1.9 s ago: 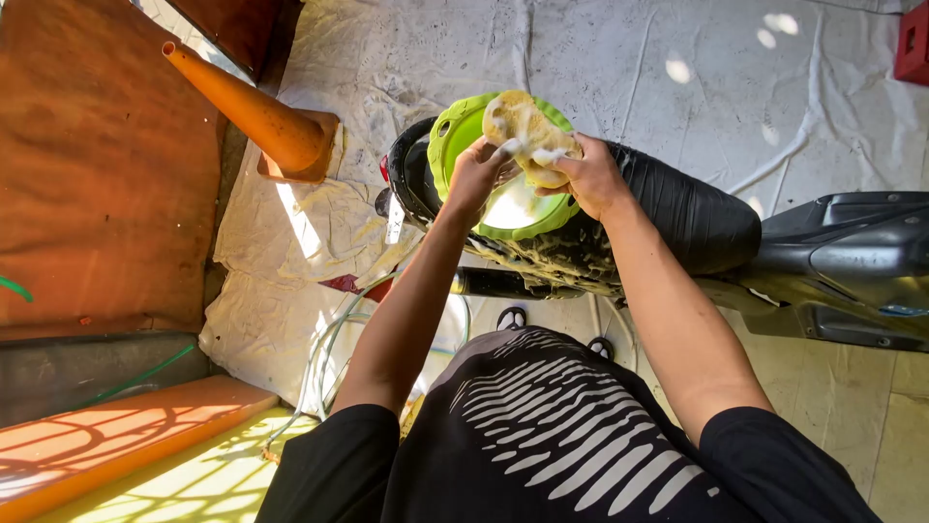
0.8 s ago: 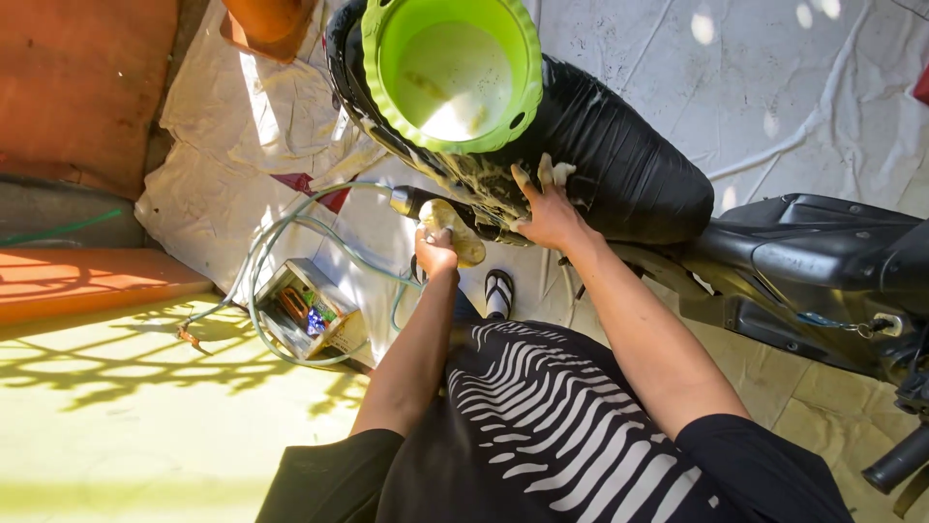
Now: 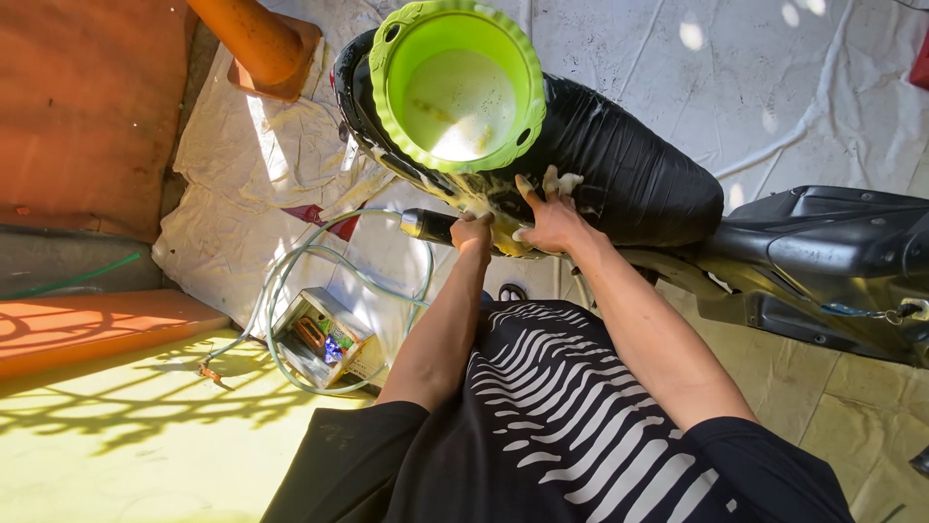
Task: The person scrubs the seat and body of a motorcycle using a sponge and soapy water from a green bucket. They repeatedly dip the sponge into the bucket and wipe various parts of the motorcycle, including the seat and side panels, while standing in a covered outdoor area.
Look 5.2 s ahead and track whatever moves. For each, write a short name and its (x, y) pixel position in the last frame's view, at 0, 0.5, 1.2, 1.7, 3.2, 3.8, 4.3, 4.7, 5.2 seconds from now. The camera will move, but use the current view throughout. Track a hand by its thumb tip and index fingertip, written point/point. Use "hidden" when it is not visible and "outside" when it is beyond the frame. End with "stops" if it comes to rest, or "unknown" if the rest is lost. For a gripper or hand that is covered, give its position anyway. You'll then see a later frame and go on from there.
yellow soapy sponge: (496, 227) (393, 173) (499, 240) (500, 239) (554, 270) (589, 285) (495, 233) (566, 259) (469, 224)
left hand: (489, 214)/(473, 211) (381, 164)/(367, 155) (488, 222)/(479, 215) (494, 223)/(483, 218) (543, 244)/(529, 239) (540, 260)/(542, 253) (446, 221)/(453, 216) (428, 220)/(436, 214) (398, 223)/(407, 217)
right hand: (518, 230)/(519, 176) (507, 226)/(512, 173) (513, 223)/(515, 170) (535, 229)/(529, 176) (566, 219)/(562, 200) (593, 284)/(603, 286) (499, 239)/(505, 242) (581, 258)/(575, 267) (499, 229)/(489, 229)

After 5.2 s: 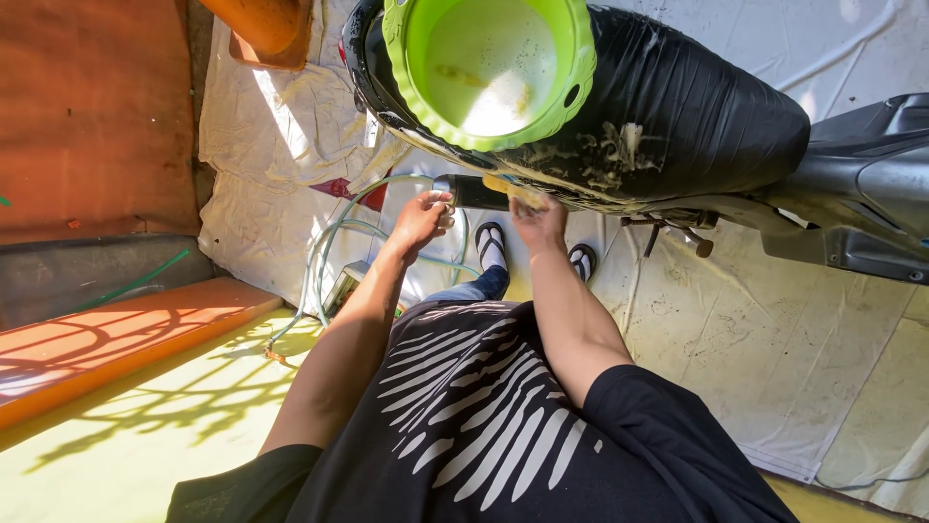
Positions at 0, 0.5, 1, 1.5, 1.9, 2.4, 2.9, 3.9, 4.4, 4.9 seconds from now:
yellow soapy sponge: (514, 190) (495, 187) (533, 192) (456, 184) (403, 158) (378, 148) (456, 178) (431, 172) (493, 165) (469, 162)
left hand: (443, 205)/(451, 197) (446, 214)/(454, 205) (434, 212)/(441, 206) (436, 185)/(423, 191) (402, 154)/(395, 159) (376, 138)/(378, 150) (454, 169)/(441, 174) (440, 183)/(433, 163) (446, 164)/(440, 147) (442, 184)/(441, 156)
right hand: (547, 193)/(536, 192) (528, 188)/(525, 191) (574, 194)/(563, 195) (484, 198)/(491, 183) (550, 163)/(557, 140) (551, 160)/(564, 136) (552, 161)/(564, 137) (555, 175)/(563, 153) (508, 182)/(515, 161) (477, 175)/(483, 154)

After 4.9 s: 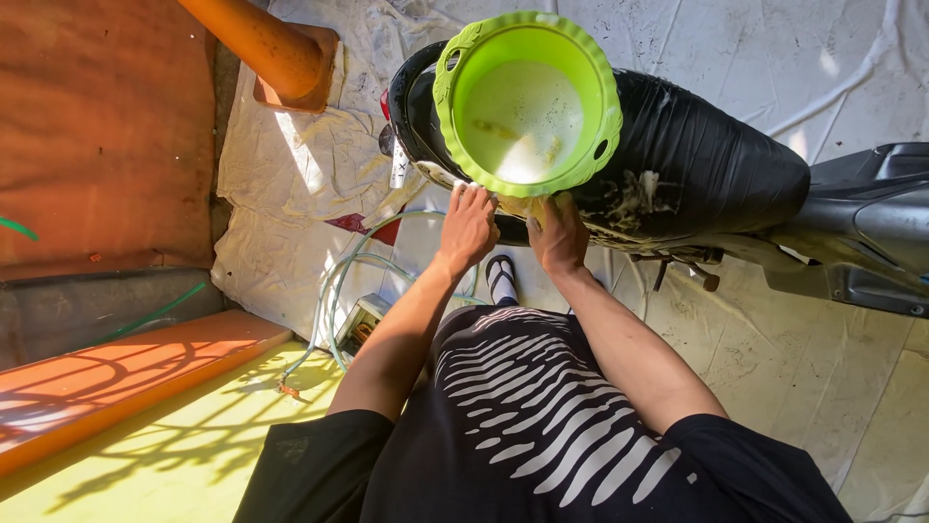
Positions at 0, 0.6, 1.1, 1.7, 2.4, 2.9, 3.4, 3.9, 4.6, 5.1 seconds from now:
yellow soapy sponge: (524, 208) (479, 204) (561, 230) (479, 226) (559, 238) (592, 250) (606, 261) (608, 261) (604, 258) (532, 240)
left hand: (493, 227)/(494, 201) (468, 214)/(472, 190) (531, 254)/(528, 235) (471, 221)/(456, 222) (534, 221)/(523, 221) (575, 231)/(553, 224) (602, 248)/(566, 231) (601, 248)/(565, 230) (598, 245)/(562, 225) (517, 225)/(505, 240)
right hand: (530, 219)/(539, 201) (491, 217)/(495, 202) (568, 245)/(579, 238) (656, 221)/(681, 185) (667, 257)/(676, 202) (670, 263)/(677, 204) (663, 262)/(668, 210) stops

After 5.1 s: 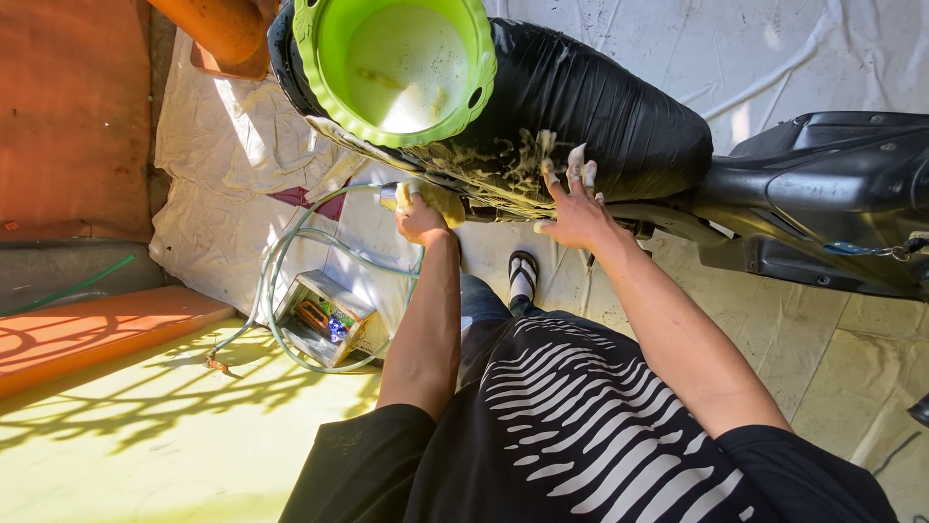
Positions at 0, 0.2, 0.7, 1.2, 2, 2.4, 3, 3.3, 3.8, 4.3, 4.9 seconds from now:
yellow soapy sponge: (431, 202) (488, 207) (457, 197) (543, 249) (517, 214) (504, 208) (476, 200) (419, 180) (468, 194) (416, 222) (371, 130)
left hand: (411, 184)/(407, 202) (466, 185)/(463, 191) (424, 173)/(418, 179) (542, 227)/(537, 226) (413, 171)/(416, 163) (375, 170)/(382, 163) (356, 175)/(364, 168) (352, 182)/(358, 177) (348, 185)/(353, 180) (393, 205)/(397, 191) (363, 182)/(380, 186)
right hand: (537, 222)/(547, 162) (538, 222)/(547, 163) (551, 233)/(557, 182) (547, 250)/(550, 233) (529, 209)/(535, 208) (526, 211)/(528, 216) (506, 201)/(501, 208) (446, 187)/(447, 186) (502, 198)/(500, 199) (431, 206)/(430, 198) (358, 119)/(371, 93)

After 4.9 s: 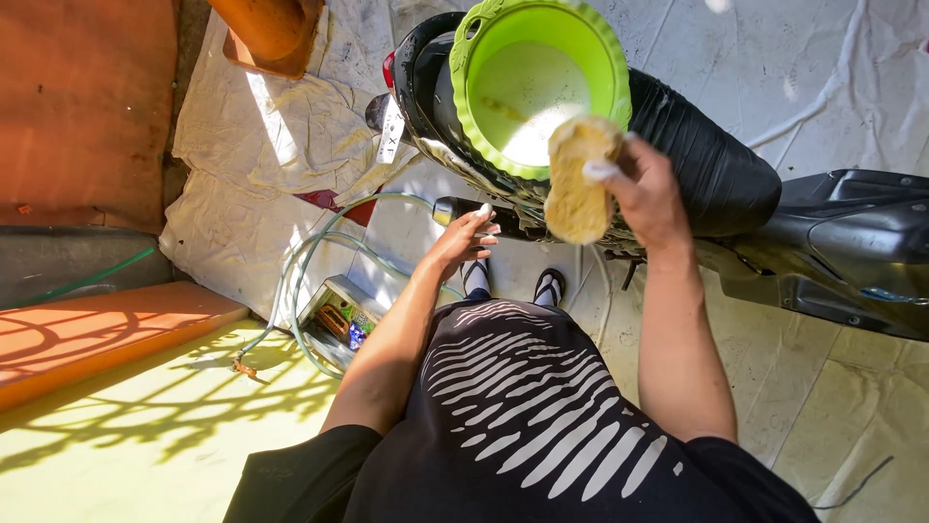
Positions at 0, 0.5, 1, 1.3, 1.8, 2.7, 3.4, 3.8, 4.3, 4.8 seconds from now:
yellow soapy sponge: (582, 179) (523, 76) (572, 96) (570, 105) (605, 223) (609, 245) (637, 121) (561, 78) (556, 81) (644, 93)
left hand: (487, 211)/(490, 213) (448, 211)/(465, 207) (449, 200)/(472, 200) (497, 191)/(510, 186) (586, 240)/(577, 229) (605, 233)/(586, 243) (621, 127)/(617, 92) (548, 94)/(550, 54) (546, 76)/(551, 55) (583, 114)/(573, 73)
right hand: (578, 169)/(583, 144) (540, 98)/(539, 65) (580, 95)/(593, 83) (578, 117)/(597, 82) (650, 216)/(652, 207) (660, 217)/(665, 198) (638, 132)/(654, 96) (567, 87)/(564, 63) (578, 84)/(579, 69) (675, 107)/(679, 79)

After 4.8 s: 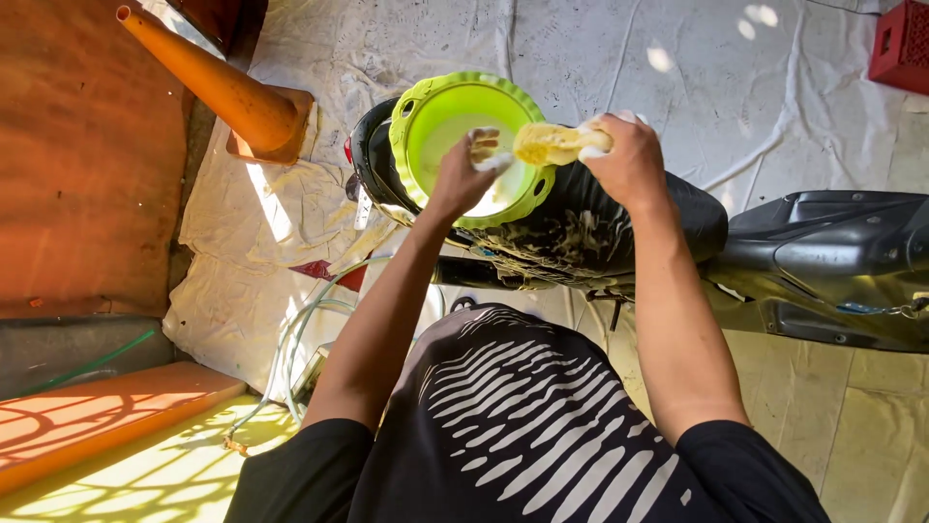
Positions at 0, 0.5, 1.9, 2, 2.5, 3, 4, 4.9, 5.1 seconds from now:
yellow soapy sponge: (559, 144) (621, 247) (549, 282) (569, 293) (507, 278) (598, 300) (554, 289) (517, 288) (464, 275)
left hand: (509, 166)/(497, 134) (607, 242)/(591, 227) (543, 273)/(535, 276) (551, 282)/(561, 280) (501, 273)/(485, 272) (592, 290)/(585, 288) (545, 273)/(535, 277) (506, 277)/(496, 258) (438, 251)/(431, 242)
right hand: (587, 153)/(586, 129) (658, 246)/(645, 229) (578, 277)/(581, 212) (577, 278)/(582, 209) (596, 310)/(597, 287) (608, 266)/(610, 219) (603, 269)/(607, 222) (522, 292)/(517, 275) (476, 277)/(473, 254)

